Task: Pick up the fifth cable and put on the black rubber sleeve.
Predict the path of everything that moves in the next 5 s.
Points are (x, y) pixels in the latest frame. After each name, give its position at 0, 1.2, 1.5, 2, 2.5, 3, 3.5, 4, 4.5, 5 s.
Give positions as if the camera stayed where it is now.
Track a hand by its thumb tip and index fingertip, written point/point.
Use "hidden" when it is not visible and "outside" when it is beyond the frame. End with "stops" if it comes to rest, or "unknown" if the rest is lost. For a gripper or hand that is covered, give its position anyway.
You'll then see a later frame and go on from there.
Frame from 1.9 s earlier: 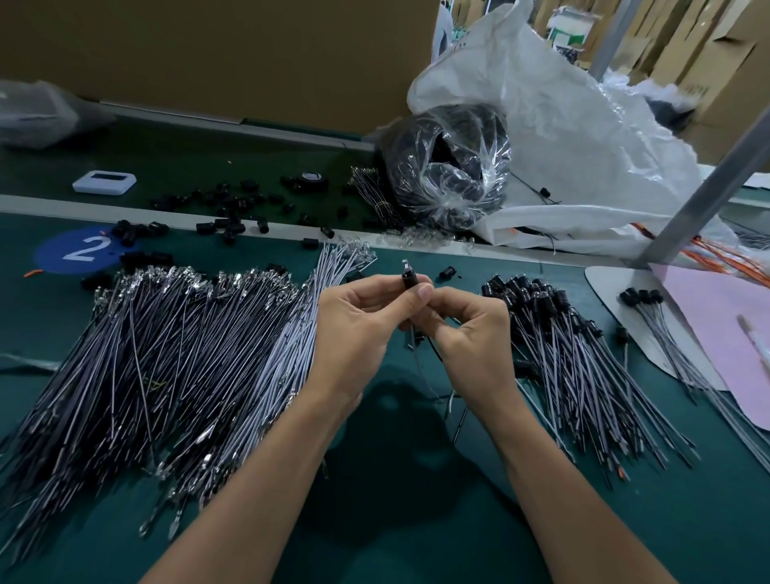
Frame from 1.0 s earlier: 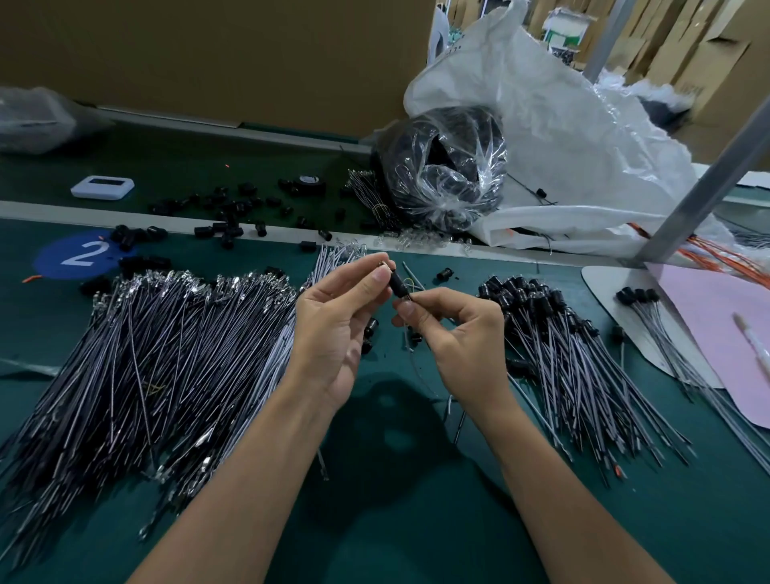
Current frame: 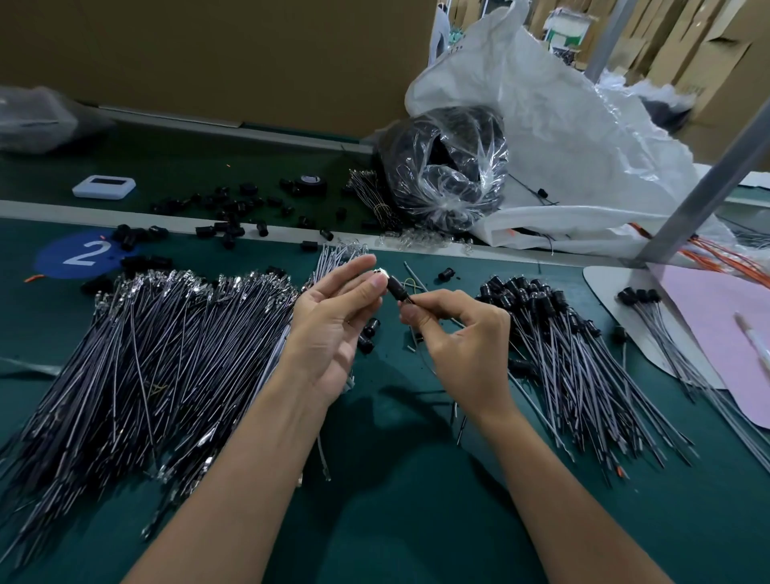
black rubber sleeve: (397, 289) (406, 296) (407, 297) (401, 298) (396, 299) (406, 285) (411, 276) (413, 276) (406, 266) (443, 338)
thin grey two-wire cable: (427, 361) (432, 355) (435, 354) (429, 360) (412, 361) (420, 358) (423, 349) (421, 352) (407, 349) (385, 403)
left hand: (382, 285)/(378, 262) (412, 286)/(400, 253) (412, 284)/(399, 250) (397, 284)/(389, 233) (399, 283)/(384, 228) (415, 296)/(394, 244) (427, 299)/(431, 271) (429, 296)/(431, 260) (420, 283)/(422, 258) (449, 356)/(458, 348)
right hand: (405, 304)/(403, 302) (398, 310)/(395, 308) (401, 311)/(399, 318) (400, 311)/(396, 307) (391, 313)/(382, 326) (403, 308)/(392, 311) (409, 301)/(400, 304) (407, 301)/(395, 312) (397, 311)/(390, 321) (452, 271)/(427, 255)

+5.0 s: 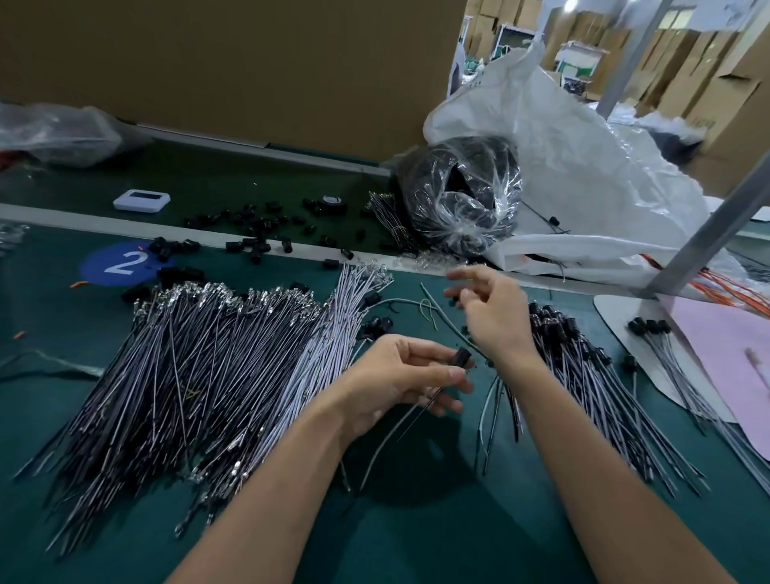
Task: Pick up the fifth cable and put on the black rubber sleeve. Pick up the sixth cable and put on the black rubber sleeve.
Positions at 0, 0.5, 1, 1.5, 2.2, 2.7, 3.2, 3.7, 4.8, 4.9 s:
black rubber sleeve: (461, 359) (450, 343) (434, 314) (436, 318) (446, 330) (449, 340) stops
thin grey two-wire cable: (403, 419) (400, 413) (393, 394) (377, 403) (378, 411) (374, 414) (364, 425) (372, 423) (369, 427) (368, 428)
left hand: (467, 376)/(474, 369) (454, 351)/(464, 351) (439, 327)/(435, 316) (442, 333)/(437, 320) (448, 344)/(447, 329) (449, 351)/(452, 339) (449, 359)/(453, 350) (447, 345)/(448, 333) (449, 353)/(455, 341) (447, 352)/(455, 341)
right hand: (468, 294)/(445, 278) (389, 272)/(385, 264) (401, 271)/(394, 271) (443, 309)/(438, 305) (455, 325)/(452, 323) (455, 342)/(457, 332) (457, 351)/(462, 347) (458, 347)/(465, 344) (454, 341)/(460, 338) (453, 341)/(458, 340)

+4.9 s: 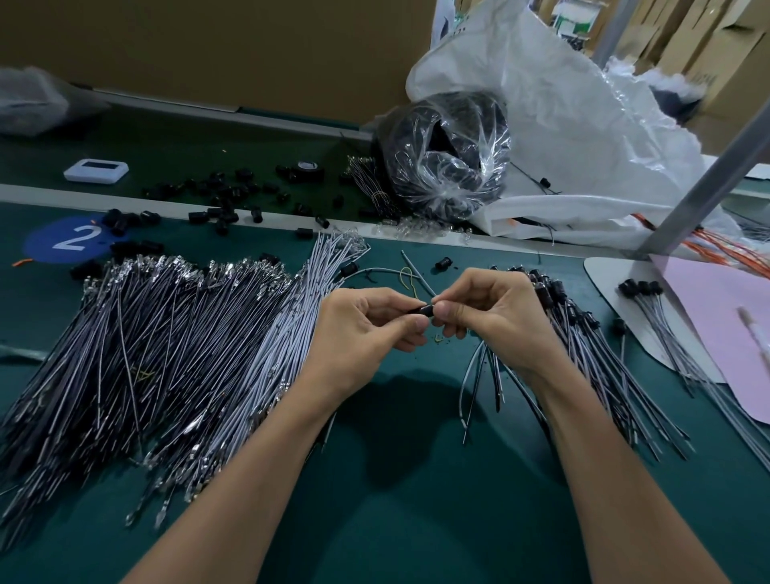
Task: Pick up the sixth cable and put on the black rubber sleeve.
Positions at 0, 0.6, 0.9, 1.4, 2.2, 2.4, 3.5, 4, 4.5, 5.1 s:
black rubber sleeve: (426, 311) (428, 308) (427, 310) (425, 307) (399, 282) (397, 279) (405, 282) (405, 278) (405, 279) (401, 272)
thin grey two-wire cable: (339, 403) (340, 406) (342, 407) (341, 408) (417, 363) (419, 364) (432, 363) (435, 358) (427, 362) (417, 363)
left hand: (424, 321)/(431, 309) (425, 317)/(431, 309) (426, 322)/(430, 307) (427, 319)/(430, 305) (397, 272)/(413, 269) (399, 275)/(419, 277) (408, 286)/(423, 284) (407, 282)/(414, 275) (408, 279)/(418, 275) (410, 282)/(421, 276)
right hand: (430, 310)/(435, 308) (433, 309)/(439, 304) (431, 310)/(439, 306) (429, 307)/(436, 306) (396, 308)/(393, 314) (399, 306)/(398, 317) (409, 300)/(407, 316) (403, 302)/(405, 302) (404, 305)/(403, 303) (404, 296)/(402, 305)

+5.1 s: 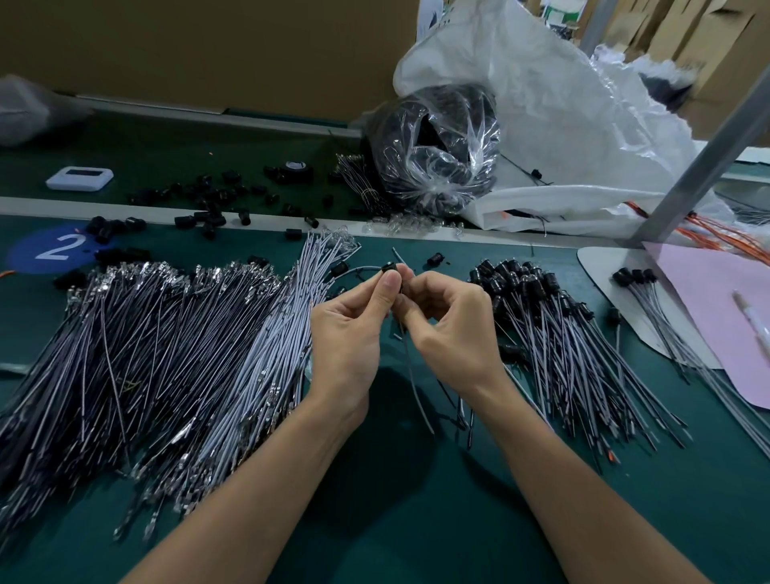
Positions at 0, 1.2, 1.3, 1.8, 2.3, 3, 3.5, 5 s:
black rubber sleeve: (390, 270) (380, 265) (378, 265) (388, 272) (390, 269) (392, 262) (398, 258) (412, 272)
thin grey two-wire cable: (409, 361) (406, 355) (404, 358) (405, 366) (400, 366) (389, 361) (395, 347) (417, 327)
left hand: (398, 280)/(410, 274) (387, 275)/(397, 266) (385, 275)/(396, 266) (395, 279)/(408, 276) (397, 282)/(411, 278) (397, 276)/(400, 251) (401, 268)/(410, 242) (418, 286)/(429, 245)
right hand: (393, 294)/(392, 303) (388, 296)/(386, 295) (384, 297)/(380, 300) (396, 293)/(395, 302) (398, 293)/(396, 303) (392, 288)/(391, 287) (401, 282)/(402, 269) (409, 278)/(410, 264)

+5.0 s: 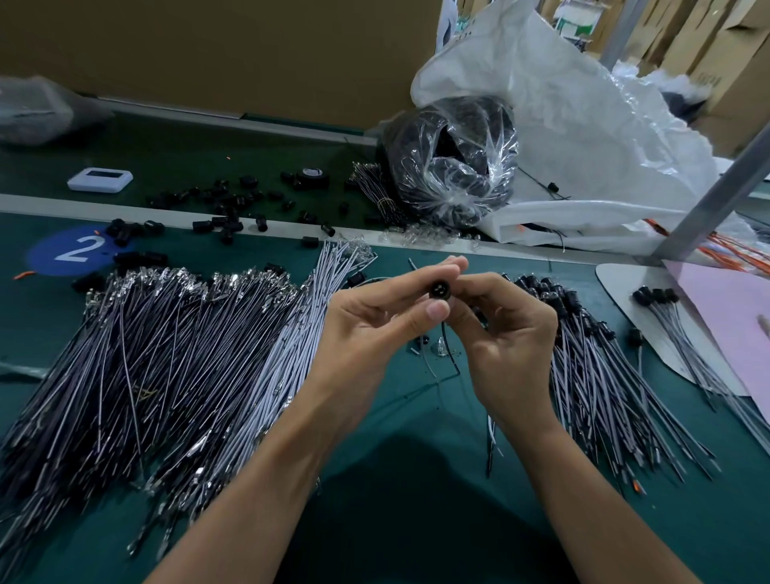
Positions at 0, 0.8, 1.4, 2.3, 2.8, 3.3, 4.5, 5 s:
black rubber sleeve: (439, 290) (433, 288) (428, 290) (413, 291) (389, 281) (402, 289) (427, 291) (432, 301)
thin grey two-wire cable: (443, 347) (445, 345) (441, 345) (397, 370) (386, 368) (391, 357) (377, 360) (372, 373)
left hand: (446, 306)/(459, 264) (458, 316)/(453, 271) (450, 318)/(453, 275) (428, 305)/(443, 280) (410, 304)/(420, 270) (419, 311)/(427, 271) (435, 308)/(434, 278) (434, 311)/(436, 285)
right hand: (433, 294)/(437, 282) (431, 300)/(433, 275) (425, 300)/(424, 292) (396, 319)/(413, 336) (437, 327)/(430, 319) (438, 298)/(447, 293) (445, 285)/(445, 278) (439, 303)/(442, 287)

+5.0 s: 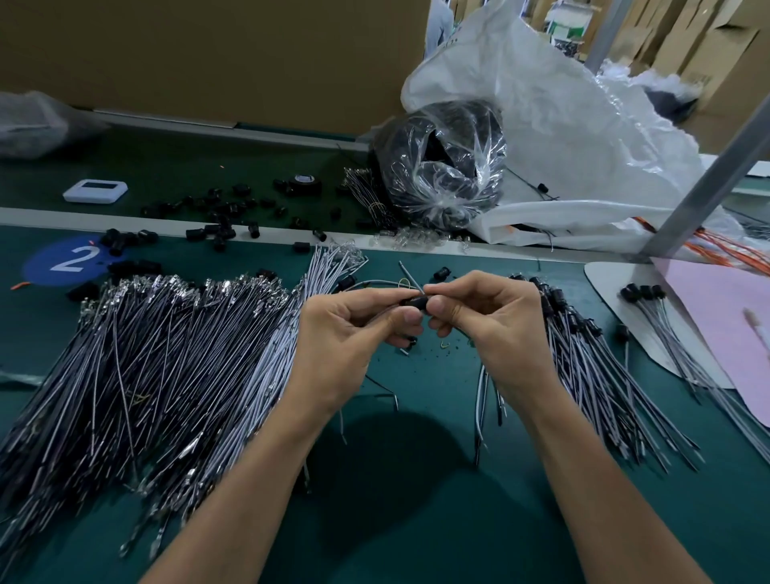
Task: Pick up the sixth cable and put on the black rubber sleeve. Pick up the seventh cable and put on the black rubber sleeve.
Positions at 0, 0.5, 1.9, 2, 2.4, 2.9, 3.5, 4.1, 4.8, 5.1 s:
black rubber sleeve: (416, 302) (424, 304) (524, 316) (560, 308) hidden hidden hidden hidden hidden hidden
thin grey two-wire cable: (359, 373) (354, 400) (538, 398) (552, 390) hidden hidden hidden hidden hidden hidden
left hand: (417, 311)/(419, 286) (423, 312)/(429, 293) (329, 257)/(361, 271) (331, 258)/(361, 271) (334, 258)/(365, 272) (260, 226)/(277, 220) (341, 336)/(333, 338) (352, 328)/(341, 339) (392, 320)/(391, 315) (395, 314)/(403, 307)
right hand: (424, 304)/(426, 288) (422, 304)/(425, 296) (532, 334)/(519, 311) (556, 317)/(544, 308) (557, 310)/(532, 303) (415, 346)/(385, 329) (412, 346)/(383, 332) (407, 336)/(381, 326) (409, 317)/(397, 310) (422, 308)/(413, 306)

